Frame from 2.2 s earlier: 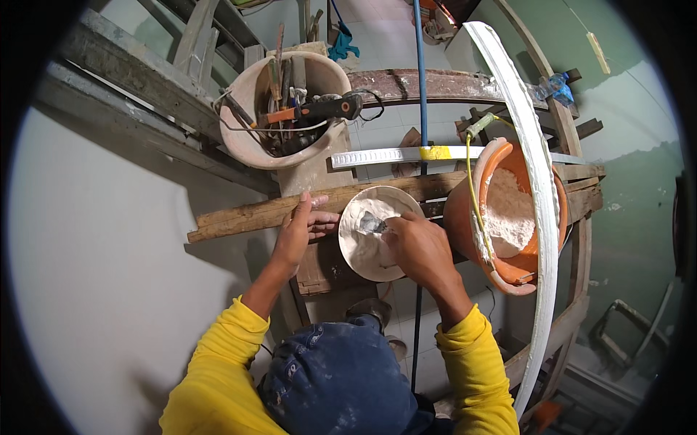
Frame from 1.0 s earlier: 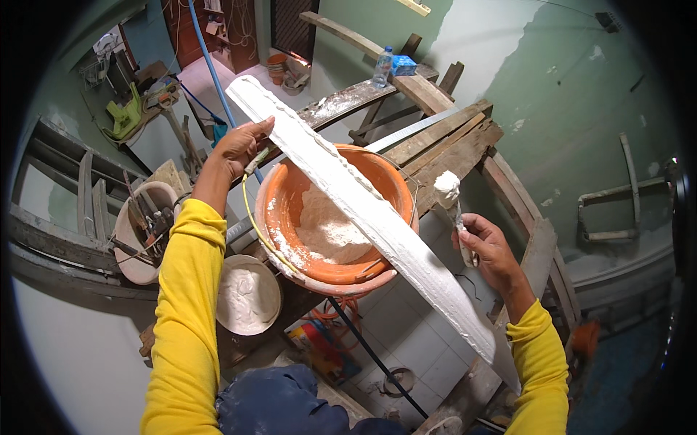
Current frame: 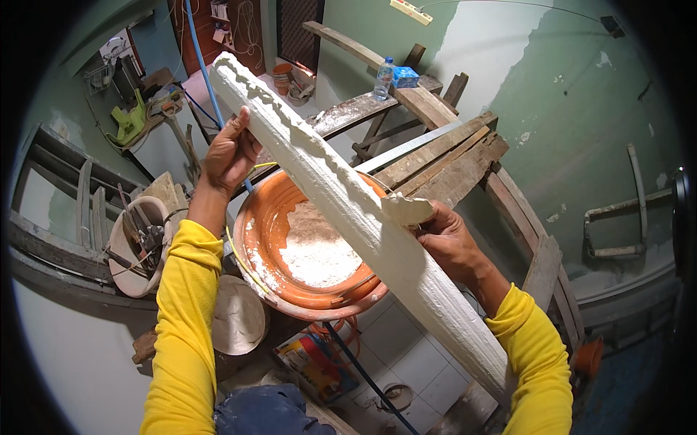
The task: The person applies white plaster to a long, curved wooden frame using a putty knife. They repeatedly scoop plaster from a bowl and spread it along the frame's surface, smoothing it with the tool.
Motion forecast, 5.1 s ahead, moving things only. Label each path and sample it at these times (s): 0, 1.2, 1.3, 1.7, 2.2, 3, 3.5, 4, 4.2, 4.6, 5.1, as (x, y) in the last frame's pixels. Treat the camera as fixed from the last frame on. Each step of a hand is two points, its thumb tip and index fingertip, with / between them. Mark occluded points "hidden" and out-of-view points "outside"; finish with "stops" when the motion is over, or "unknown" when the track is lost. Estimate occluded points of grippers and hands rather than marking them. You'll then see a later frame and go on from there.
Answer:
long white plaster molding strip: (368, 232) (397, 264) (397, 266) (401, 273) (400, 274) (396, 268) (396, 295) (360, 292) (386, 278) (374, 272) (374, 272)
metal putty knife: (417, 217) (470, 294) (472, 299) (484, 314) (500, 312) (474, 288) (525, 279) (425, 235) (440, 279) (238, 328) (198, 328)
left hand: (240, 110)/(255, 104) (239, 111)/(253, 101) (238, 111)/(252, 102) (237, 113)/(251, 102) (236, 116)/(248, 107) (244, 119)/(257, 111) (255, 145)/(273, 136) (198, 137)/(207, 138) (214, 128)/(228, 135) (229, 348)/(247, 338) (194, 338)/(207, 339)
right hand: (412, 235)/(416, 219) (468, 306)/(474, 297) (470, 309)/(478, 301) (484, 322)/(492, 315) (500, 323)/(507, 313) (485, 297)/(486, 289) (516, 301)/(520, 291) (420, 273)/(443, 250) (438, 333)/(454, 294) (250, 353)/(260, 338) (283, 379)/(284, 368)

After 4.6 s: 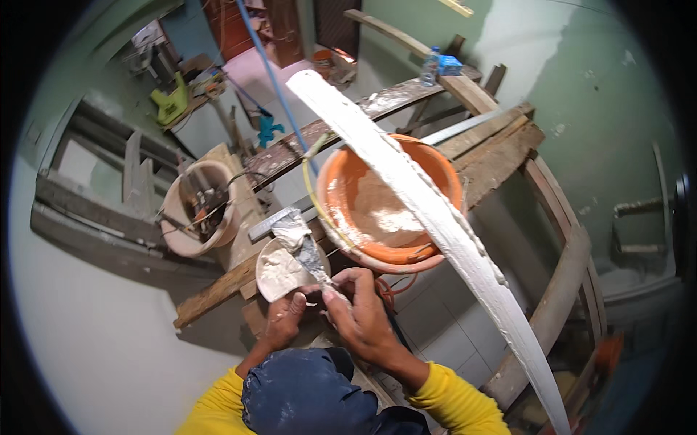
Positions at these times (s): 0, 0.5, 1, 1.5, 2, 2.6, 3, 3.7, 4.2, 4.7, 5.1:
long white plaster molding strip: (446, 231) (446, 231) (449, 221) (451, 222) (437, 216) (436, 208) stops
metal putty knife: (318, 272) (263, 281) (284, 270) (288, 269) (256, 202) (278, 100) (285, 101) (297, 112) (298, 113) (308, 118) (314, 127)
left hand: (301, 295)/(317, 289) (259, 290)/(270, 293) (280, 266)/(277, 283) (282, 265)/(285, 277) (246, 209)/(256, 211) (278, 111)/(281, 108) (287, 110)/(285, 106) (299, 127)/(296, 121) (299, 129)/(297, 122) (310, 132)/(307, 127) (314, 140)/(309, 133)
right hand: (328, 296)/(337, 283) (348, 329)/(349, 319) (496, 305)/(479, 288) (506, 295)/(492, 279) (506, 299)/(491, 286) (511, 300)/(497, 286) stops

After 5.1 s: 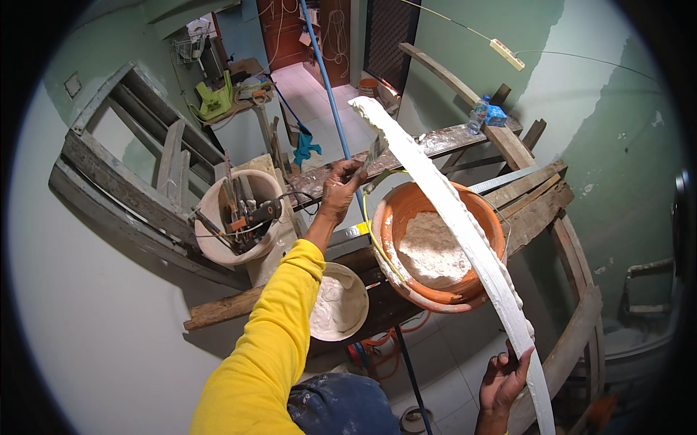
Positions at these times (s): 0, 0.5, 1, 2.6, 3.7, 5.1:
long white plaster molding strip: (481, 259) (482, 257) (486, 248) (491, 233) (487, 232) (497, 260)
metal putty knife: (368, 160) (376, 155) (379, 166) (337, 102) (346, 115) (274, 250)
left hand: (367, 173)/(362, 165) (376, 167)/(370, 157) (377, 178)/(373, 165) (342, 116)/(338, 112) (347, 128)/(340, 124) (267, 258)/(268, 261)
right hand: (535, 348)/(521, 335) (535, 347)/(522, 334) (542, 346)/(529, 334) (551, 347)/(538, 333) (550, 347)/(534, 334) (542, 345)/(531, 331)

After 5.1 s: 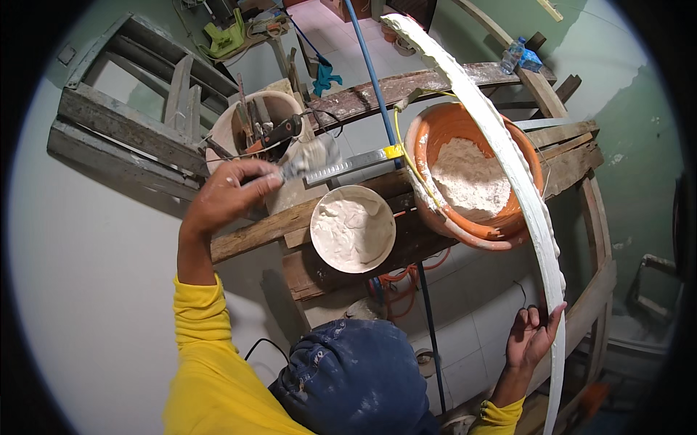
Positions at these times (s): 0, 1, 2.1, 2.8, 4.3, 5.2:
long white plaster molding strip: (529, 201) (530, 214) (539, 202) (542, 202) (560, 195) (552, 198)
metal putty knife: (289, 170) (337, 204) (448, 96) (482, 153) (465, 122) (455, 81)
left hand: (281, 179)/(282, 184) (327, 200)/(334, 204) (449, 120)/(446, 106) (470, 169)/(478, 156) (468, 158)/(465, 138) (464, 101)/(460, 87)
right hand: (566, 305)/(556, 286) (562, 304)/(551, 286) (577, 314)/(565, 296) (579, 312)/(566, 293) (592, 306)/(582, 288) (587, 305)/(577, 287)

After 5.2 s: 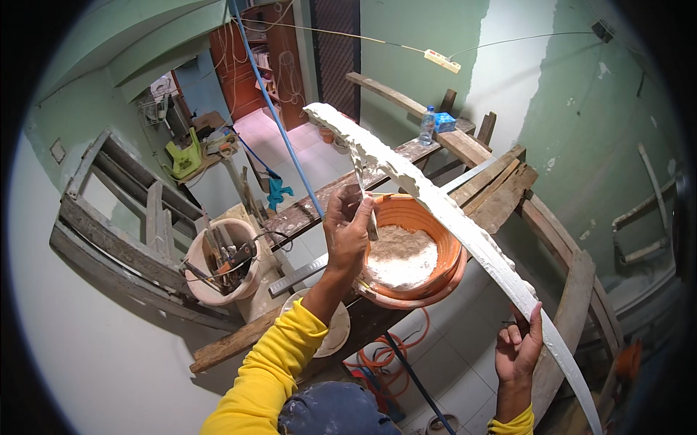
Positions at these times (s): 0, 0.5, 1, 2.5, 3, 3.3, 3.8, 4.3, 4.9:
long white plaster molding strip: (475, 241) (476, 239) (476, 239) (487, 239) (489, 231) (489, 230) (496, 232) (480, 246) (461, 283)
metal putty knife: (362, 187) (394, 207) (408, 205) (450, 240) (402, 243) (417, 193) (443, 234) (393, 245) (287, 319)
left hand: (371, 200)/(366, 190) (399, 226)/(392, 215) (410, 227)/(403, 211) (436, 259)/(441, 245) (398, 252)/(402, 244) (420, 216)/(413, 203) (437, 253)/(433, 243) (388, 269)/(387, 256) (280, 324)/(282, 318)
right hand: (544, 306)/(529, 297) (545, 305)/(529, 297) (544, 303)/(530, 295) (549, 297)/(535, 288) (552, 296)/(539, 286) (551, 296)/(537, 285) (555, 292)/(541, 282) (539, 302)/(526, 291) (511, 327)/(493, 318)

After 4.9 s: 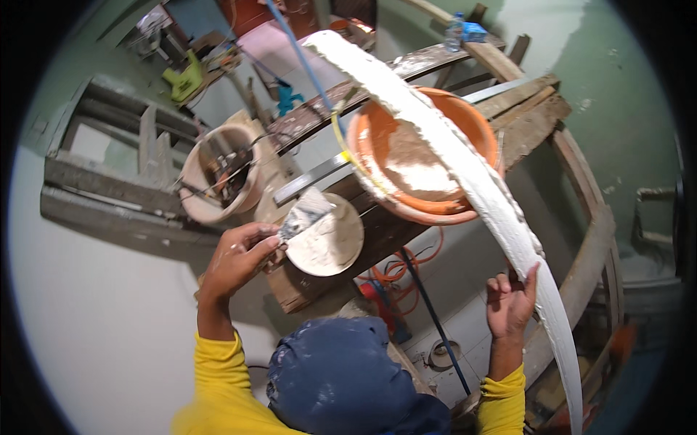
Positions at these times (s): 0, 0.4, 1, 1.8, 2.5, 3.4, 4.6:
long white plaster molding strip: (489, 199) (484, 200) (487, 201) (491, 210) (521, 235) (566, 240) (571, 240)
metal putty knife: (285, 233) (294, 248) (311, 240) (294, 228) (435, 173) (463, 150) (501, 187)
left hand: (277, 239)/(280, 232) (291, 253)/(292, 247) (306, 240)/(303, 245) (286, 232)/(293, 224) (425, 179)/(433, 161) (466, 177)/(457, 158) (501, 205)/(496, 190)
right hand: (538, 264)/(520, 249) (537, 265)/(520, 250) (537, 262)/(518, 247) (535, 274)/(521, 257) (546, 284)/(536, 271) (581, 279)/(571, 263) (585, 278)/(574, 262)

